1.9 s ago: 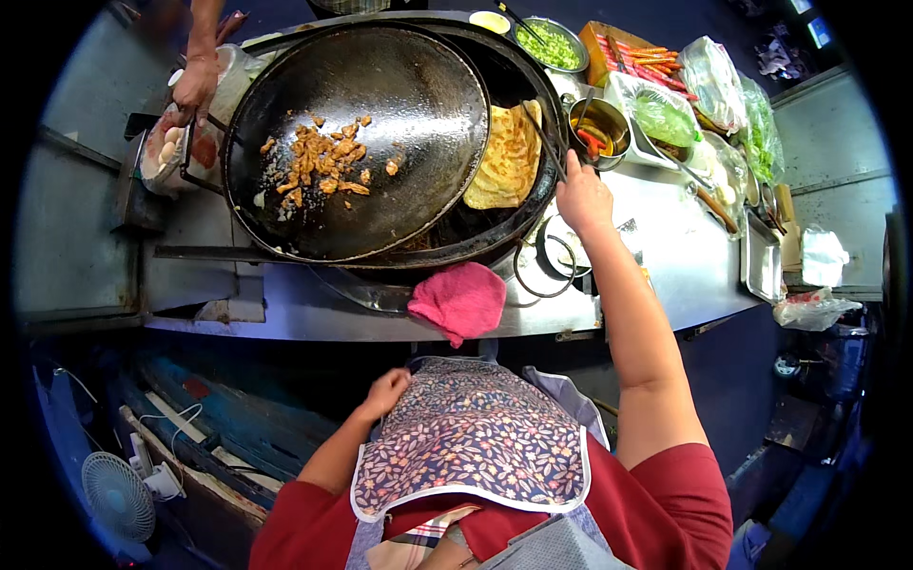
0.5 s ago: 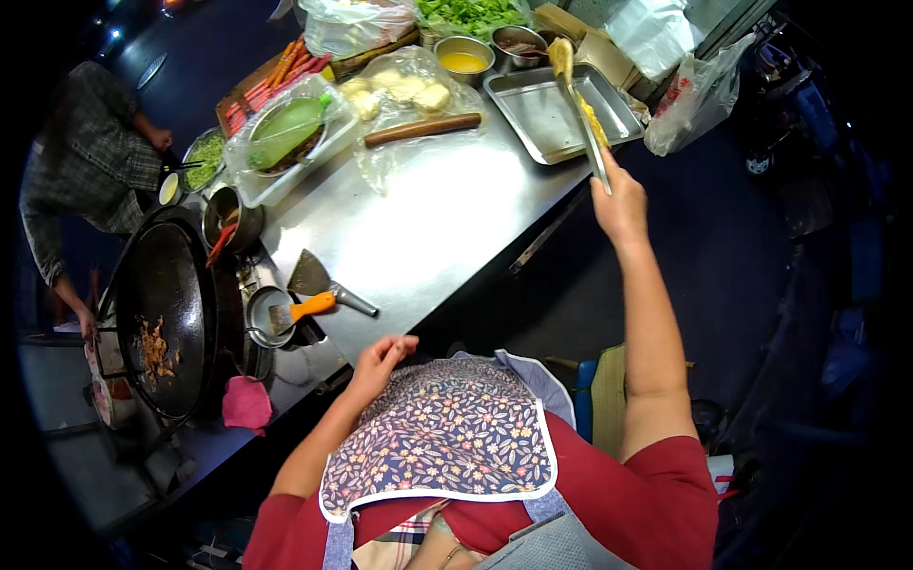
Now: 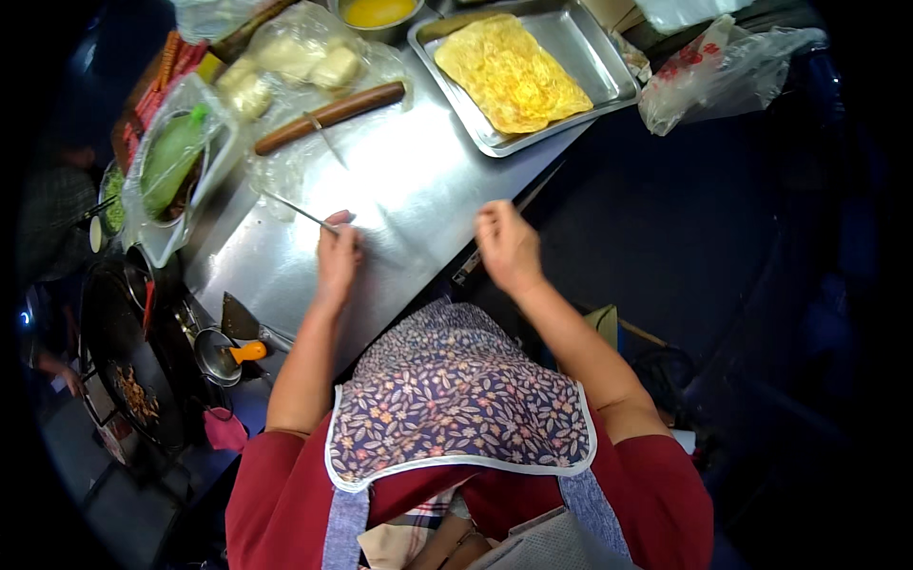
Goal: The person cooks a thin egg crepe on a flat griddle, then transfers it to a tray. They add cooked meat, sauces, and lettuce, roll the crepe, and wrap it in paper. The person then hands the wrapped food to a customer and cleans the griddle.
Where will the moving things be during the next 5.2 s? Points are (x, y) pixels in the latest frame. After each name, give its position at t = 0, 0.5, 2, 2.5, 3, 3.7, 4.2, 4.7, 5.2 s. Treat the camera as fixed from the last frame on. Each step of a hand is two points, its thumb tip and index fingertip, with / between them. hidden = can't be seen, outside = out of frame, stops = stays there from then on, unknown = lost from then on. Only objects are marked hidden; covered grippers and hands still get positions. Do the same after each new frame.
long metal tongs: (322, 192) (345, 183) (395, 154) stops
wooden-handled sauce brush: outside outside (556, 78) outside (565, 34) (562, 5) (563, 20) (586, 40) (610, 50)
left hand: (350, 229)/(346, 216) (341, 194)/(323, 169) (484, 152)/(453, 89) (505, 151)/(476, 84) (505, 147)/(472, 79) (497, 140)/(479, 79) (498, 139)/(463, 83) (516, 146)/(506, 140) (525, 158)/(508, 153)
right hand: (471, 228)/(482, 209) (547, 256)/(552, 247) (553, 99)/(547, 94) outside (570, 72)/(567, 66) (543, 30)/(543, 21) (532, 56)/(529, 48) (548, 66)/(545, 66) (564, 85)/(565, 87)

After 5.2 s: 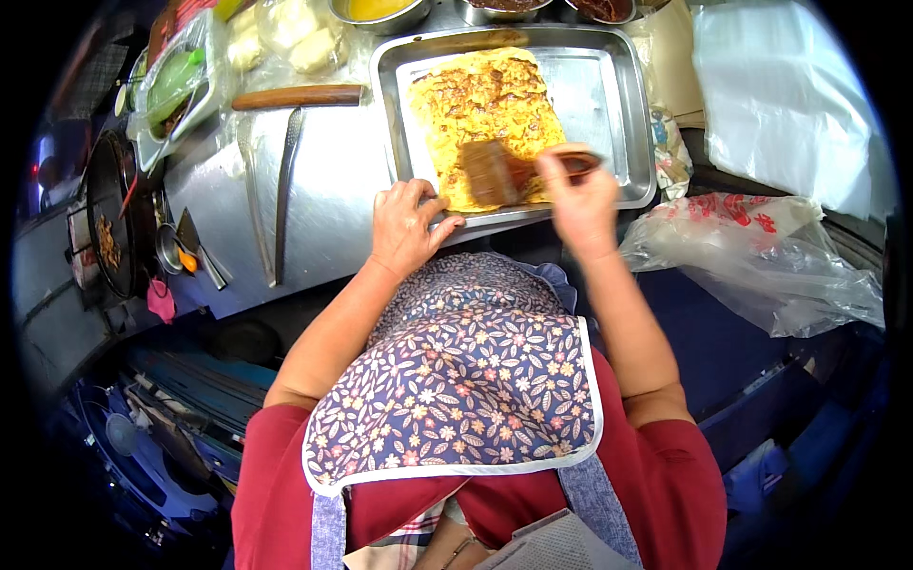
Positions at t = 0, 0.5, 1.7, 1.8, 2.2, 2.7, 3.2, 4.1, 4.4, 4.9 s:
wooden-handled sauce brush: (521, 171) (480, 142) outside stops
metal spatula with steel handle: (197, 244) (197, 244) (197, 244) (197, 244) (226, 175) (138, 185) (133, 183) (128, 206) (130, 182) (141, 167)
large portion of cooked meat: (107, 244) (107, 244) (107, 244) (107, 244) (107, 244) (107, 244) (130, 196) (142, 201) (144, 191) (164, 178)
left hand: (458, 221)/(444, 206) (457, 225)/(444, 203) (345, 270)/(338, 252) (340, 274)/(333, 256) (265, 317)/(265, 306) (233, 308)/(235, 298) (217, 335)/(219, 327) (210, 316)/(214, 309) (216, 313)/(218, 305) (209, 307)/(211, 299)
right hand: (544, 160)/(546, 161) (488, 149)/(489, 138) (368, 198)/(358, 137) (345, 215)/(326, 159) (333, 195)/(303, 145) (254, 171)/(239, 135) (153, 159)/(154, 150) (158, 179)/(159, 172) (164, 132)/(163, 131) (176, 144)/(178, 134)

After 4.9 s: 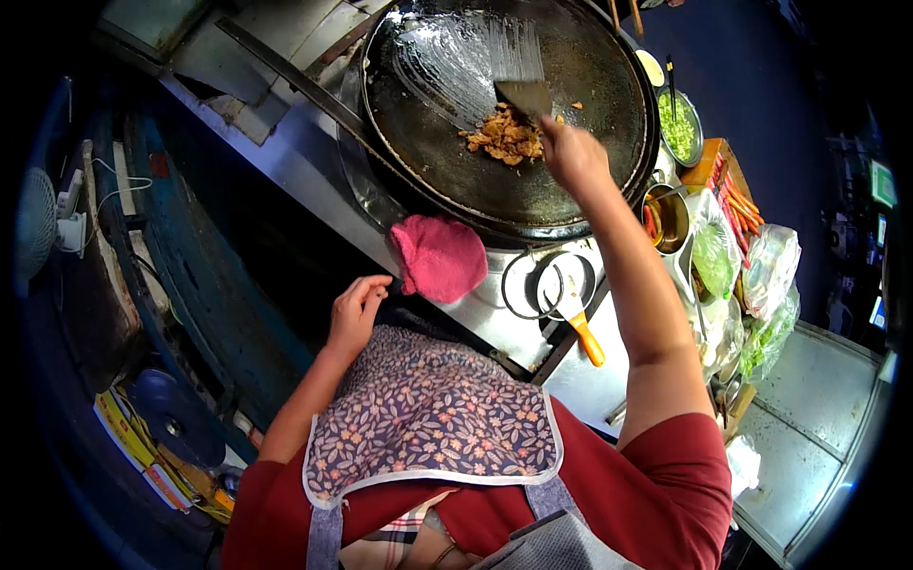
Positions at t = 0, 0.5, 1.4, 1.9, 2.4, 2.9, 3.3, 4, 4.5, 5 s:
metal spatula with steel handle: (531, 104) (582, 159) (572, 145) (709, 253) (724, 447) (711, 448) (709, 449) (580, 307) (372, 187) (502, 140)
large portion of cooked meat: (506, 137) (511, 144) (510, 125) (613, 145) (706, 375) (684, 404) stops
small portion of cooked meat: hidden hidden (516, 169) (516, 169) (516, 169) (516, 169) (516, 169) (516, 169) (405, 136) (439, 132)
left hand: (381, 287)/(387, 278) (451, 213)/(448, 188) (486, 134)/(492, 99) (508, 176)/(519, 139) (534, 311)/(542, 288) (572, 340)/(588, 323) (555, 344)/(571, 326) (397, 277)/(403, 252) (334, 251)/(333, 228) (409, 162)/(394, 102)
right hand: (542, 126)/(542, 109) (565, 172)/(569, 167) (559, 169)/(553, 141) (630, 227)/(638, 195) (682, 407)/(695, 401) (684, 426)/(693, 419) (680, 426)/(691, 418) (595, 244)/(600, 211) (473, 173)/(483, 154) (593, 148)/(572, 119)

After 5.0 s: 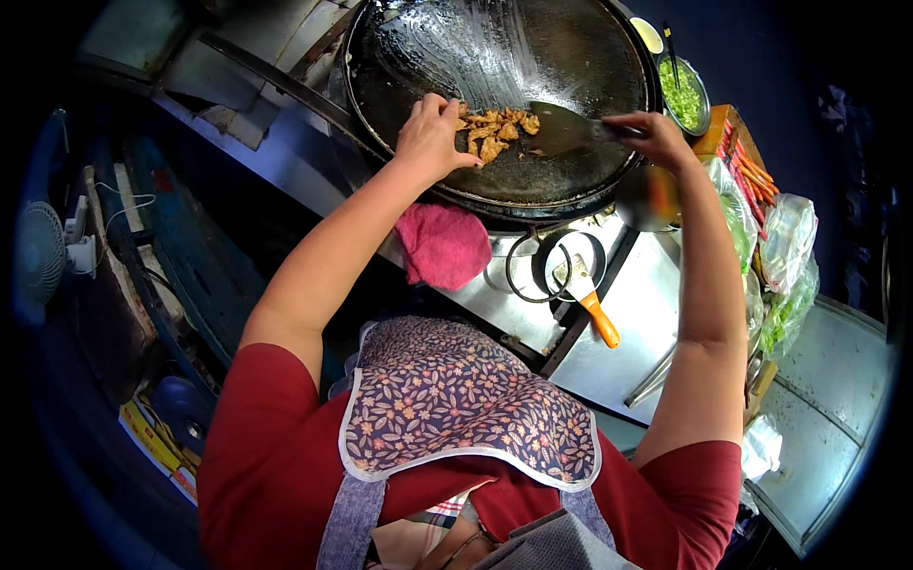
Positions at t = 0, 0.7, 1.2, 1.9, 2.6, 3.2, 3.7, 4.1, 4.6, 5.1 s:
metal spatula with steel handle: (571, 131) (551, 136) (719, 369) (720, 413) (746, 407) (447, 137) (534, 184) (458, 173) (659, 338) (712, 396)
small portion of cooked meat: (496, 131) (506, 103) (708, 320) (701, 342) stops
left hand: (471, 157)/(456, 103) (498, 111)/(495, 68) (560, 279)/(562, 268) (600, 318)/(612, 297) (559, 295)/(563, 289) (400, 271)/(400, 258) (402, 168)/(402, 146) (412, 145)/(424, 125) (484, 264)/(489, 249) (626, 311)/(638, 303)
right hand: (626, 143)/(607, 118) (572, 168)/(569, 136) (692, 369)/(704, 357) (696, 412)/(705, 405) (714, 408)/(725, 403) (484, 155)/(491, 137) (577, 202)/(577, 177) (490, 187)/(490, 160) (627, 344)/(638, 325) (686, 386)/(699, 386)

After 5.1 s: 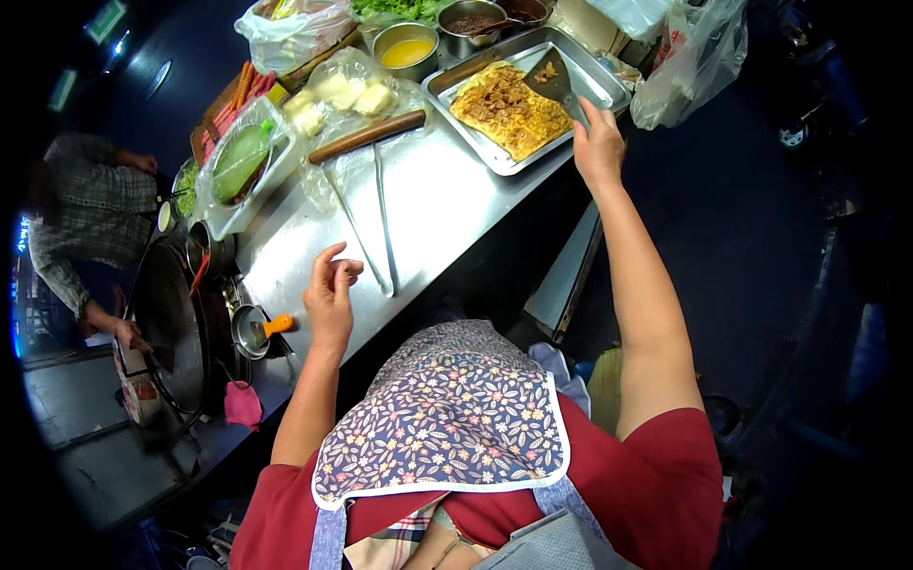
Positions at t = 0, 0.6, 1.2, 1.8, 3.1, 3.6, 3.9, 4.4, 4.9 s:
metal spatula with steel handle: (558, 85) (583, 81) (560, 64) stops
metal seasoning shaker: hidden hidden hidden hidden (456, 17) (451, 25) (445, 54) (446, 33) (430, 26)
left hand: (347, 265)/(343, 249) (537, 144)/(539, 129) (464, 117)/(462, 106) (392, 42)/(368, 38) (392, 64)/(406, 52) (362, 99)/(407, 45) (386, 83)/(441, 48) (391, 72)/(437, 51) (367, 102)/(419, 86)
right hand: (577, 122)/(579, 98) (606, 130)/(609, 109) (575, 151)/(581, 146) (534, 112)/(524, 100) (457, 43)/(439, 1) (453, 60)/(429, 22) (456, 54)/(443, 38) (443, 59)/(435, 22) outside

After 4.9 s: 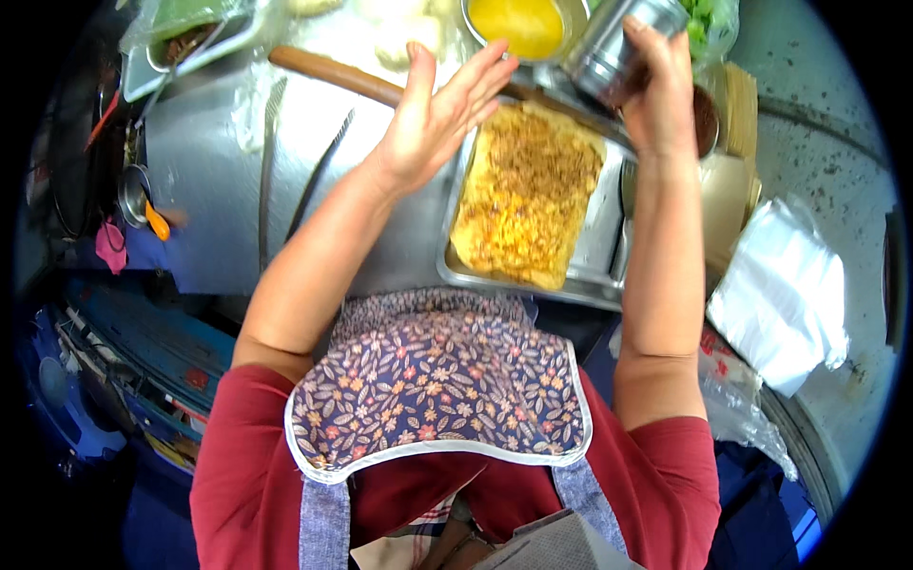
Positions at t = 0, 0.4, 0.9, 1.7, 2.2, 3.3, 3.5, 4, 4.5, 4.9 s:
wooden-handled sauce brush: (642, 113) (642, 113) (642, 113) (642, 113) (642, 113) (642, 113) (642, 113) (662, 121) (609, 201) (565, 227)
metal seasoning shaker: (622, 46) outside outside outside outside hidden hidden hidden hidden hidden
handful of lettuce leaves: hidden hidden hidden outside outside (562, 167) (554, 166) (553, 169) (545, 169) (540, 162)
left hand: (401, 46)/(503, 49) (372, 58)/(474, 60) (393, 54)/(493, 68) unknown
right hand: (683, 10)/outside outside outside outside outside (570, 197)/(590, 149) (563, 180)/(563, 165) (662, 132)/(670, 114) (615, 222)/(628, 208) (564, 264)/(570, 254)

